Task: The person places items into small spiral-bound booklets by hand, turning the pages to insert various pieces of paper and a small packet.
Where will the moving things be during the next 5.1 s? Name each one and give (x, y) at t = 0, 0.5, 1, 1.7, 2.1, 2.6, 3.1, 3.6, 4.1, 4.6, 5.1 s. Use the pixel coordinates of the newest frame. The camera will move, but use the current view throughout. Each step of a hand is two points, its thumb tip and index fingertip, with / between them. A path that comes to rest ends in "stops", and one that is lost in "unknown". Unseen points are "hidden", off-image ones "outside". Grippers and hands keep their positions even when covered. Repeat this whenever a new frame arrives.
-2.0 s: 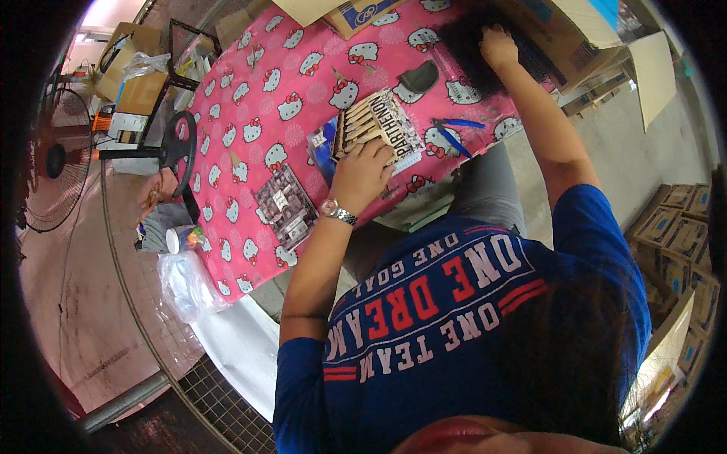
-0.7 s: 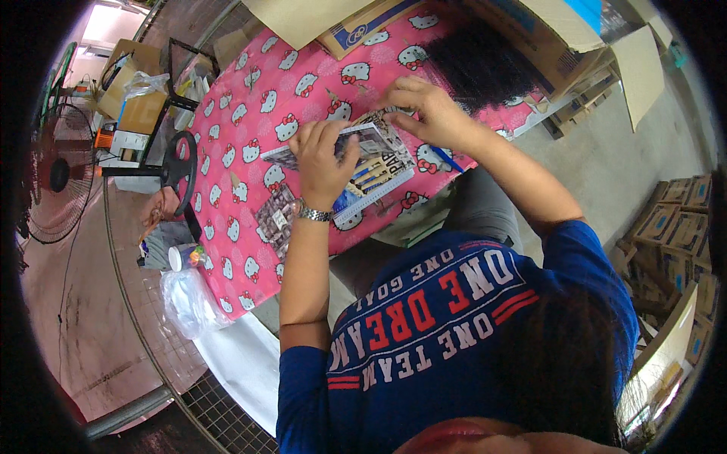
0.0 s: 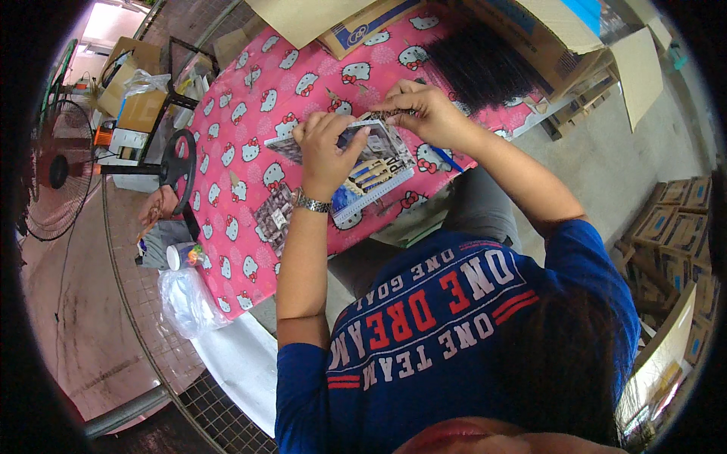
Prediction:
Parthenon-cover notebook: (335, 144) (336, 145) (322, 149) (335, 157) (349, 152) (353, 160) (347, 156) (359, 158) stops
black spiral coil: (420, 116) (424, 126) (420, 138) (429, 165) (438, 165) (431, 161) (418, 148) (407, 141) (387, 141) (371, 144) (363, 139)
dark green rubber pad: (416, 87) (416, 87) (416, 87) (378, 106) (384, 132) (392, 127) (364, 122) (348, 129) (337, 129) (317, 129) (321, 120)
left hand: (366, 132)/(354, 123) (365, 133)/(355, 125) (371, 139)/(371, 118) (370, 162)/(349, 145) (384, 163)/(361, 139) (384, 163)/(358, 133) (342, 152)/(320, 136) (346, 154)/(326, 141) (339, 155)/(320, 139) (314, 155)/(302, 140) (313, 153)/(305, 141)
right hand: (394, 121)/(373, 107) (400, 129)/(380, 118) (396, 130)/(380, 106) (381, 118)/(368, 110) (394, 136)/(375, 133) (386, 134)/(370, 133) (364, 122)/(351, 124) (356, 134)/(343, 132) (343, 131)/(332, 131) (323, 134)/(314, 131) (316, 130)/(311, 129)

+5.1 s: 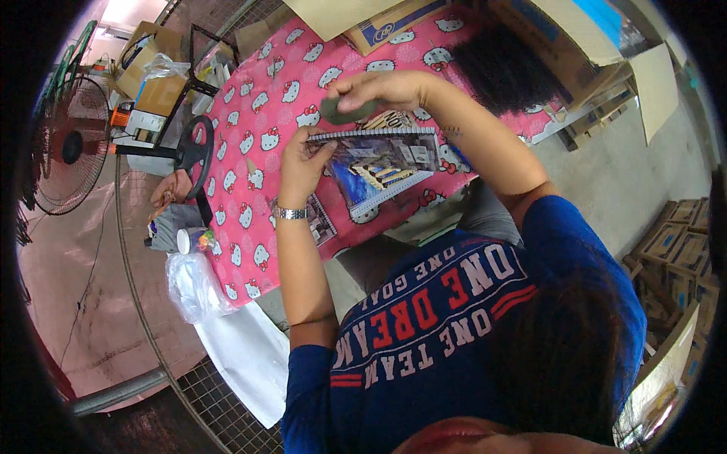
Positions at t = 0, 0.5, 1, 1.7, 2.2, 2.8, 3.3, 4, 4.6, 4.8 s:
Parthenon-cover notebook: (379, 149) (358, 118) (355, 122) (360, 123) (298, 217) (298, 216) (297, 205) stops
Parthenon-cover notebook: (379, 180) (379, 180) (379, 180) (379, 180) (379, 180) (379, 180) (380, 141) (367, 130) stops
black spiral coil: (386, 132) (341, 100) (345, 102) (355, 109) (319, 204) (317, 205) (318, 200) hidden hidden hidden
black spiral coil: hidden hidden hidden hidden hidden hidden (489, 83) (441, 104) (436, 115) (439, 119)
dark green rubber pad: (345, 110) (421, 107) stops
blue-handled pliers: (463, 149) (463, 149) (418, 139) (345, 176) (443, 154) (457, 150) stops
left hand: (333, 144)/(326, 131) (319, 141)/(317, 137) (328, 146)/(323, 141) (319, 166)/(312, 155) (285, 250)/(278, 247) (287, 243)/(278, 242) (399, 180)/(403, 165) (375, 129)/(370, 115) (388, 132)/(378, 124) (387, 132)/(377, 123)
right hand: (340, 120)/(334, 119) (425, 113)/(425, 98) (427, 153)/(425, 122) (367, 182)/(359, 163) (447, 137)/(449, 121) (456, 75)/(456, 70) (464, 76)/(456, 60) (419, 112)/(409, 102) (413, 119)/(396, 110) (414, 123)/(399, 114)

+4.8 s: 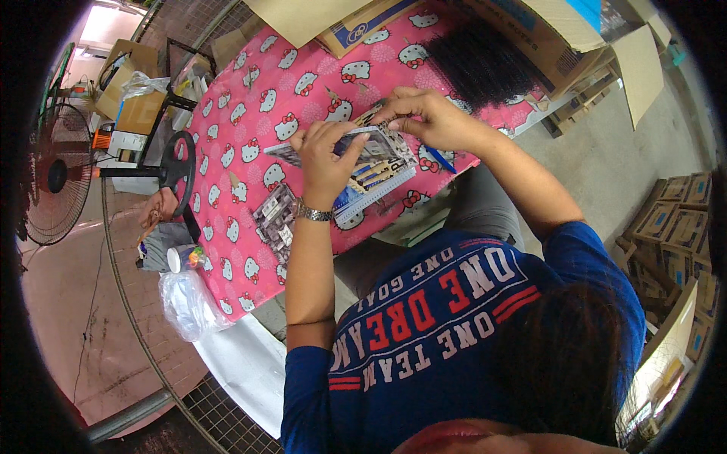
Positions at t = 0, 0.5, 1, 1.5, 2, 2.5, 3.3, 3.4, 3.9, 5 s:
Parthenon-cover notebook: (338, 148) (320, 153) (320, 153) (345, 153) (350, 153) (345, 153) (343, 161) (345, 158) (350, 156) (359, 155)
black spiral coil: (418, 121) (422, 125) (423, 137) (439, 137) (428, 140) (423, 148) (420, 163) (424, 159) (406, 146) (393, 148)
dark green rubber pad: (394, 106) (394, 106) (391, 101) (389, 98) (384, 128) (371, 121) (360, 139) (354, 135) (348, 120) (330, 127)
left hand: (365, 138)/(355, 130) (375, 133)/(371, 110) (373, 138)/(372, 120) (368, 150)/(347, 138) (377, 152)/(350, 141) (367, 154)/(345, 139) (356, 165)/(338, 149) (359, 164)/(340, 148) (347, 157)/(325, 139) (353, 155)/(322, 140)
right hand: (392, 127)/(376, 119) (393, 119)/(383, 98) (385, 100)/(373, 87) (392, 107)/(383, 96) (406, 123)/(393, 126) (400, 118)/(387, 121) (366, 138)/(356, 133) (363, 134)/(341, 121) (359, 130)/(329, 121) (347, 130)/(317, 124)

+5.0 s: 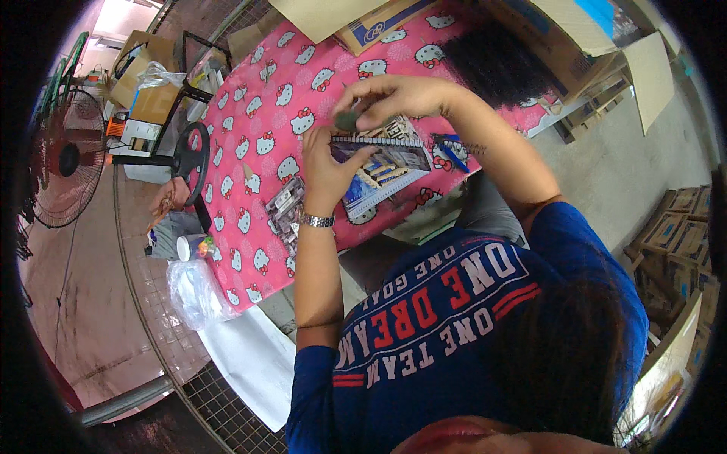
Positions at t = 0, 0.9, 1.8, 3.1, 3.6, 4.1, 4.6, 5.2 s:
Parthenon-cover notebook: (375, 151) (378, 149) (357, 129) (361, 121) (291, 212) (272, 220) (298, 215) (298, 219)
black spiral coil: (409, 143) (387, 132) (340, 109) (346, 111) (316, 201) (248, 214) (317, 205) (316, 208)
dark green rubber pad: (349, 119) (330, 124) (426, 96) stops
blue-handled pliers: (451, 150) (451, 150) (457, 147) (357, 184) (445, 145) (454, 148) stops
left hand: (369, 149)/(340, 133) (334, 146)/(326, 134) (321, 148)/(313, 138) (320, 164)/(312, 152) (280, 247)/(277, 243) (244, 250)/(242, 242) (293, 211)/(278, 194) (300, 221)/(278, 216)
right hand: (365, 123)/(336, 116) (341, 121)/(316, 117) (462, 158)/(465, 132) (360, 190)/(345, 171) (451, 156)/(450, 129) (492, 67)/(495, 53) (496, 59)/(497, 48) (494, 34)/(494, 27)

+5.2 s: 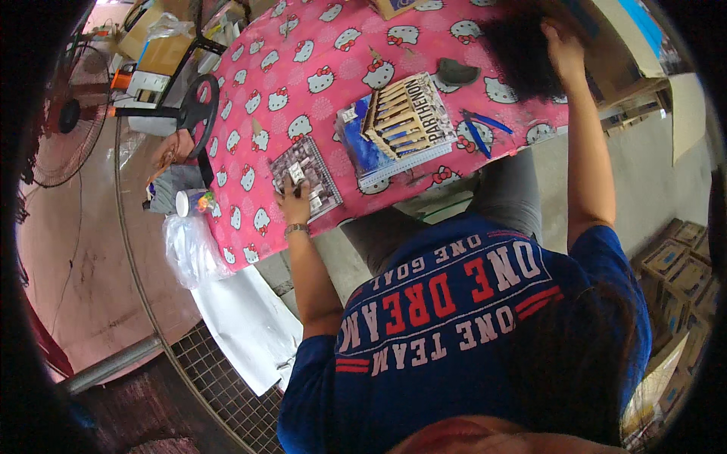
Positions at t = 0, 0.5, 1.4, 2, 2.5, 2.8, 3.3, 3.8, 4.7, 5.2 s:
Parthenon-cover notebook: (398, 128) (395, 115) (372, 117) (371, 120) (355, 120) (376, 118) (370, 125) (379, 123) (387, 124) (400, 126)
black spiral coil: hidden (510, 83) (463, 108) (455, 116) (452, 118) (469, 126) (458, 143) (465, 142) (461, 134) (464, 130)
dark green rubber pad: (457, 73) (457, 73) (457, 73) (457, 73) (457, 73) (459, 66) (438, 74) (459, 105) (430, 82) (431, 92)
left hand: (307, 181)/(286, 174) (420, 156)/(423, 138) (401, 109)/(401, 97) (403, 110)/(404, 100) (408, 116)/(412, 96) (394, 120)/(398, 101) (414, 132)/(388, 114) (426, 137)/(400, 112) (406, 126)/(380, 96) (414, 128)/(386, 104)
right hand: (541, 25)/(542, 19) (482, 75)/(474, 56) (439, 105)/(425, 88) (438, 113)/(428, 104) (439, 120)/(432, 92) (443, 64)/(446, 56) (441, 80)/(421, 63) (453, 117)/(420, 103) (427, 91)/(400, 79) (418, 111)/(394, 95)

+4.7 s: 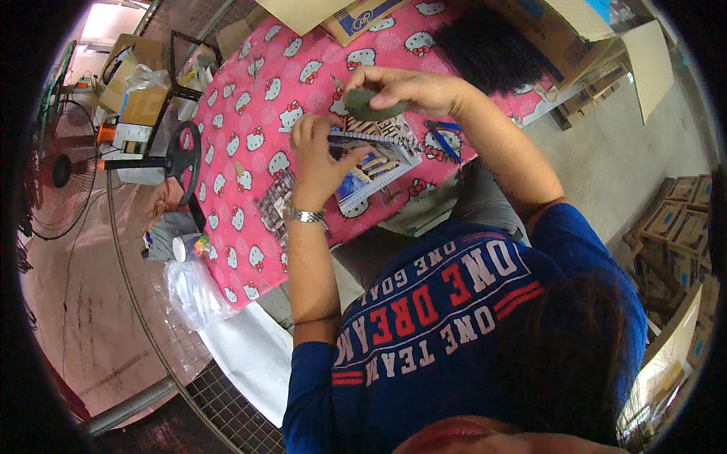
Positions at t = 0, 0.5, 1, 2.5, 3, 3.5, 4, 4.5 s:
Parthenon-cover notebook: (358, 149) (370, 148) (368, 146) (365, 119) (345, 119) (347, 112) (347, 110) (291, 157)
black spiral coil: (420, 145) (423, 141) (406, 133) (344, 103) (327, 105) (330, 99) (329, 105) (333, 147)
dark green rubber pad: (373, 104) (377, 114) (351, 117) (420, 86) (404, 90) stops
blue-handled pliers: (444, 136) (444, 136) (444, 136) (444, 136) (432, 122) (317, 180) (315, 185) (379, 129)
left hand: (370, 148)/(340, 125) (377, 149)/(346, 131) (359, 145)/(329, 130) (312, 143)/(306, 140) (314, 149)/(307, 142) (311, 152)/(302, 143) (315, 157)/(313, 150) (269, 205)/(265, 198)
right hand: (377, 113)/(353, 106) (373, 133)/(351, 121) (352, 119)/(331, 114) (405, 94)/(406, 79) (443, 134)/(439, 108) (358, 183)/(336, 146) (352, 182)/(328, 151) (402, 147)/(396, 116)

